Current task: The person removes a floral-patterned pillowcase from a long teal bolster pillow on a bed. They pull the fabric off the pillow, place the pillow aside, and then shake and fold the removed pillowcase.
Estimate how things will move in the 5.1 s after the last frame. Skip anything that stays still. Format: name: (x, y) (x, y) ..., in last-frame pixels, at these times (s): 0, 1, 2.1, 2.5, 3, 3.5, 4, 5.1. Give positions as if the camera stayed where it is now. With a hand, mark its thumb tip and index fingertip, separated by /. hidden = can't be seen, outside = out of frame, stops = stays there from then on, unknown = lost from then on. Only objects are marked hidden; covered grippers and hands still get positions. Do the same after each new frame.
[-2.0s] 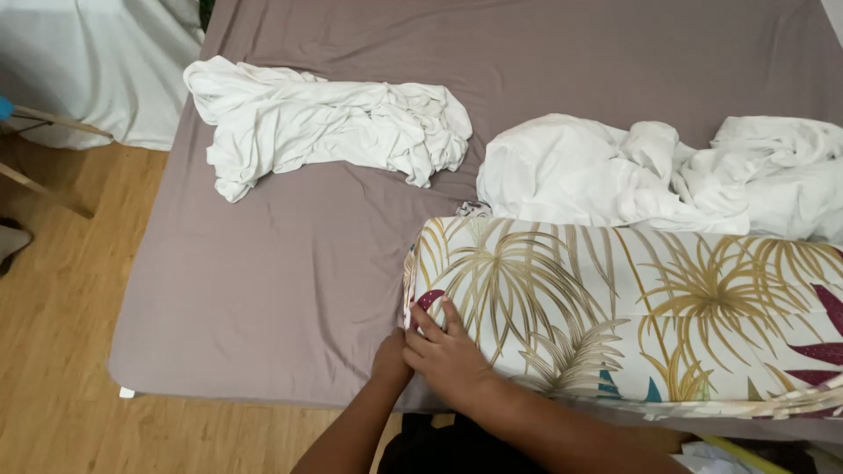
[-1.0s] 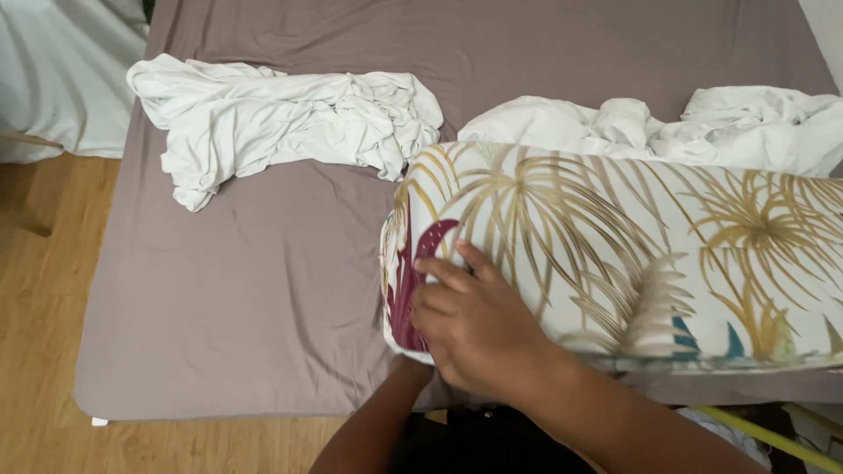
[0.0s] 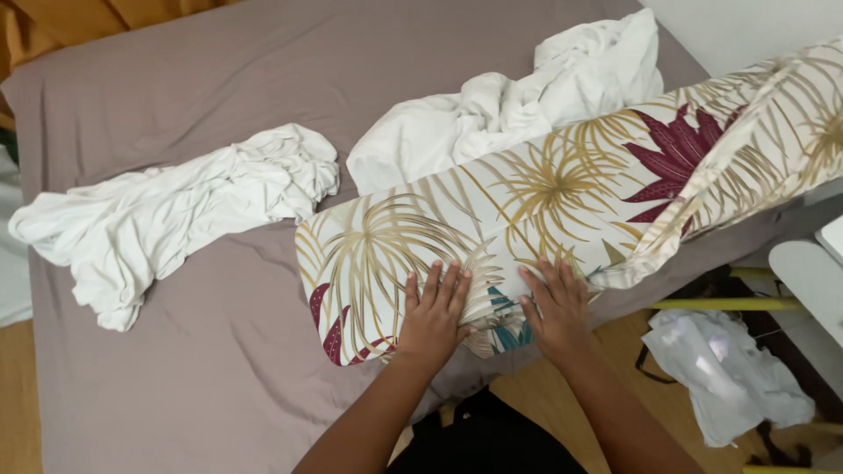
floral-patterned pillowcase: (599, 198) (602, 202) (619, 210) (599, 213) (569, 230) (561, 222) (567, 224) (616, 233)
left hand: (473, 332)/(465, 273) (611, 300)/(617, 247) (645, 261)/(652, 245) (627, 268)/(623, 262) (527, 307)/(529, 293) (602, 297)/(624, 265) (609, 294)/(629, 252) (731, 225)/(722, 192)
right hand: (525, 301)/(525, 272) (669, 262)/(708, 218) (702, 282)/(726, 256) (678, 287)/(700, 270) (592, 307)/(613, 303) (585, 301)/(604, 287) (709, 258)/(733, 247) (774, 274)/(778, 266)

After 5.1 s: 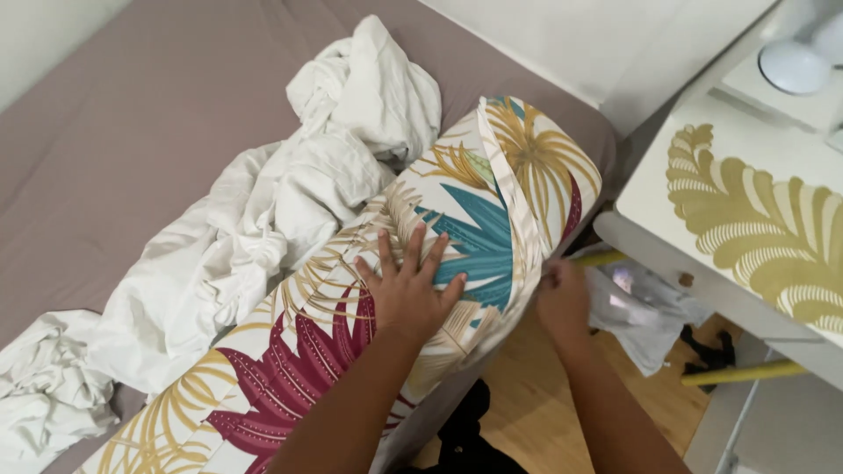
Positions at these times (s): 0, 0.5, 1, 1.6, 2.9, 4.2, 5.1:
floral-patterned pillowcase: (362, 329) (354, 321) (345, 318) (343, 316) (118, 372) (91, 329) (67, 345)
long teal bolster pillow: hidden hidden hidden hidden (243, 418) (250, 310) (237, 339)
left hand: (461, 278)/(443, 236) (458, 276)/(436, 235) (451, 273)/(430, 233) (455, 271)/(435, 229) (113, 437)/(51, 414) (153, 459)/(215, 453) outside
right hand: (548, 277)/(549, 265) (451, 197)/(452, 174) (554, 171)/(567, 150) (494, 360)/(493, 337) (290, 334)/(292, 281) (317, 246)/(303, 219) (289, 340)/(299, 349)

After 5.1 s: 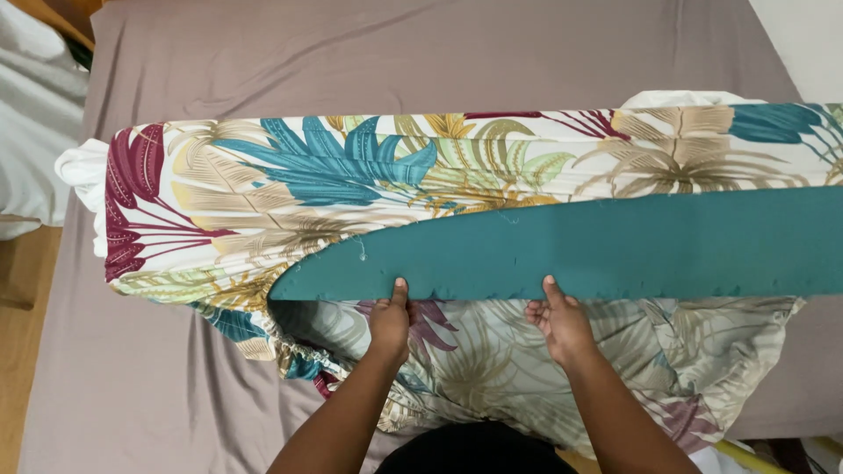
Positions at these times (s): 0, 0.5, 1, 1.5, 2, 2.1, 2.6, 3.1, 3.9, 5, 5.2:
floral-patterned pillowcase: (448, 171) (429, 233) (466, 260) (465, 263) (437, 266) (437, 267) (415, 275) (409, 272) (405, 278) (416, 280) (380, 284)
long teal bolster pillow: (540, 250) (541, 317) (555, 338) (573, 346) (567, 357) (567, 357) (524, 361) (503, 349) (521, 353) (496, 363) (508, 345)
left hand: (399, 280)/(408, 294) (428, 338)/(439, 362) (462, 394)/(468, 401) (473, 441)/(463, 406) outside/(454, 448) outside/(448, 448) (397, 440)/(395, 408) (366, 428)/(367, 387) (334, 414)/(341, 373) (242, 434)/(258, 381) (217, 430)/(223, 379)
right hand: (548, 281)/(538, 293) (605, 317)/(597, 328) (573, 387)/(583, 375) (533, 409)/(519, 381) (508, 449)/(491, 429) (501, 447)/(483, 432) (438, 397)/(418, 386) (394, 389)/(406, 348) (392, 396)/(403, 354) (430, 389)/(443, 348) (425, 395)/(443, 352)

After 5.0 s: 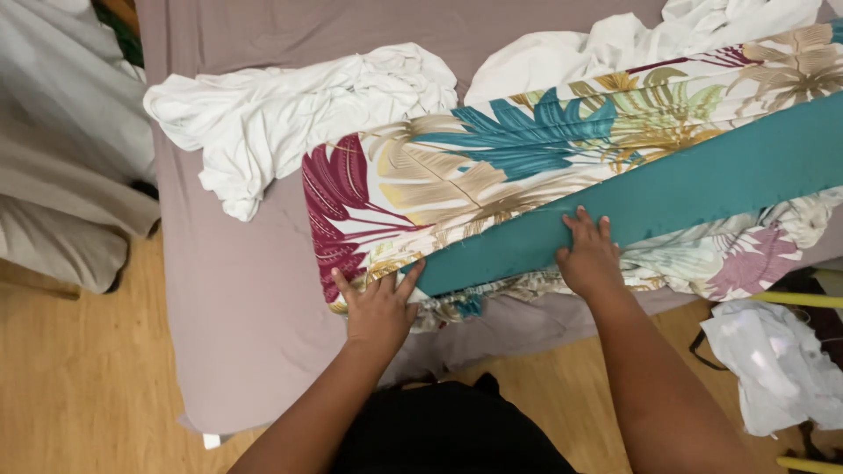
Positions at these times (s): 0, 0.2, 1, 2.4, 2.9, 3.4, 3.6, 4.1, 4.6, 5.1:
floral-patterned pillowcase: (553, 145) (537, 144) (522, 150) (531, 151) (549, 152) (574, 171) (578, 195) (581, 212) (578, 233) (580, 230)
long teal bolster pillow: (632, 204) (620, 203) (561, 222) (580, 215) (593, 229) (622, 254) (631, 273) (640, 275) (646, 295) (657, 298)
left hand: (414, 309)/(418, 262) (395, 307)/(387, 264) (301, 314)/(301, 302) (334, 288)/(336, 264) (338, 294)/(336, 270) (374, 335)/(364, 307) (397, 368)/(384, 338) (423, 389)/(409, 365) (411, 389)/(404, 380) (400, 361)/(406, 360)
right hand: (561, 250)/(565, 214) (558, 255)/(565, 218) (395, 314)/(386, 291) (384, 325)/(384, 351) (391, 323)/(391, 343) (442, 364)/(438, 381) (464, 393)/(461, 408) (486, 460)/(477, 451) (455, 472)/(443, 457) (428, 408)/(432, 412)

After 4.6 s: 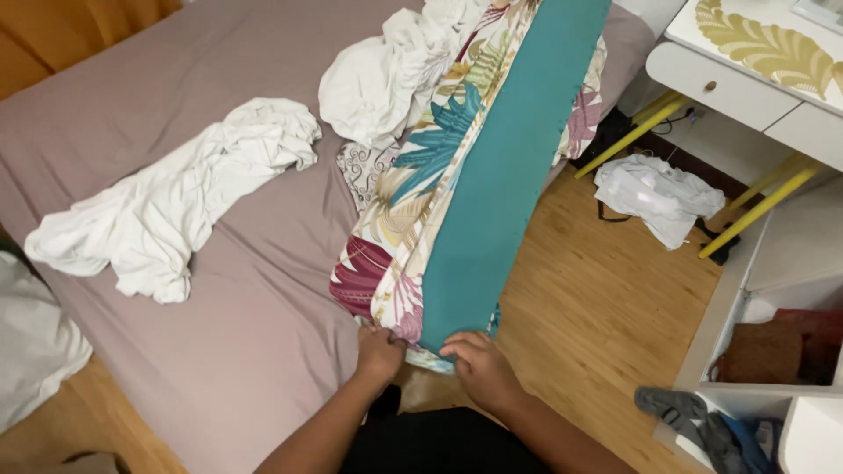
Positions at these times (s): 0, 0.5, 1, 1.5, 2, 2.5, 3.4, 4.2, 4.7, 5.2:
floral-patterned pillowcase: (441, 138) (438, 130) (427, 135) (407, 144) (386, 164) (380, 188) (388, 187) (412, 155) (521, 276) (530, 262)
long teal bolster pillow: (507, 151) (508, 141) (494, 150) (471, 165) (459, 174) (466, 193) (472, 208) (470, 203) (473, 194) (471, 193)
left hand: (401, 341)/(392, 340) (370, 302)/(376, 302) (425, 302)/(399, 277) (372, 288)/(371, 278) (326, 282)/(353, 284) (339, 300)/(343, 311) (345, 311)/(352, 312) (472, 351)/(483, 314) (461, 344)/(472, 315) (462, 342)/(472, 314)
right hand: (461, 355)/(446, 351) (417, 331)/(422, 334) (401, 353)/(405, 354) (379, 345)/(376, 339) (416, 336)/(410, 328) (419, 347)/(416, 343) (405, 395)/(396, 387) (431, 417)/(439, 391) (445, 391)/(442, 392) (498, 356)/(489, 348)

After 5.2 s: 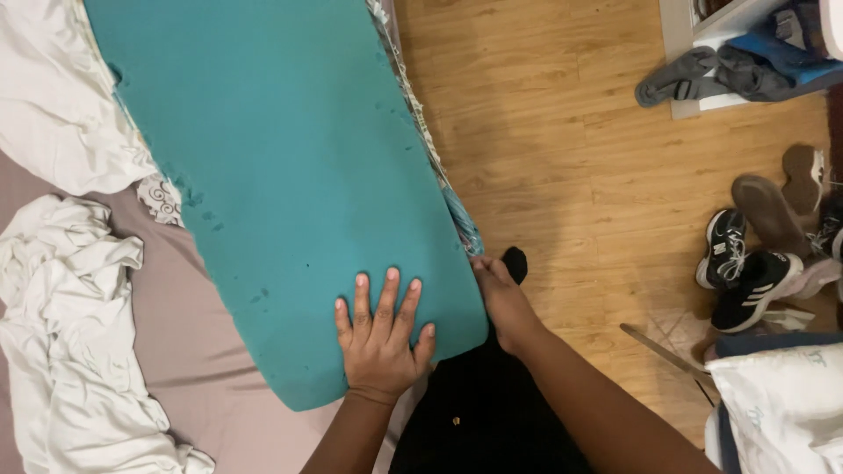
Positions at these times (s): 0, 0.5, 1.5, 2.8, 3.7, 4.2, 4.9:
floral-patterned pillowcase: (428, 145) (384, 20) (31, 113) (101, 201) (96, 234) outside outside
long teal bolster pillow: (277, 151) (271, 145) (213, 111) (204, 144) (238, 127) (281, 94) (255, 71)
left hand: (428, 320)/(413, 280) (424, 316)/(411, 274) (305, 354)/(283, 326) (316, 355)/(305, 353) (342, 333)/(341, 318) (330, 323)/(320, 305) (340, 333)/(270, 306)
right hand: (479, 266)/(466, 261) (496, 315)/(494, 298) (405, 348)/(391, 303) (305, 399)/(291, 330) (343, 397)/(327, 328) (485, 278)/(509, 248) (504, 264)/(525, 244)

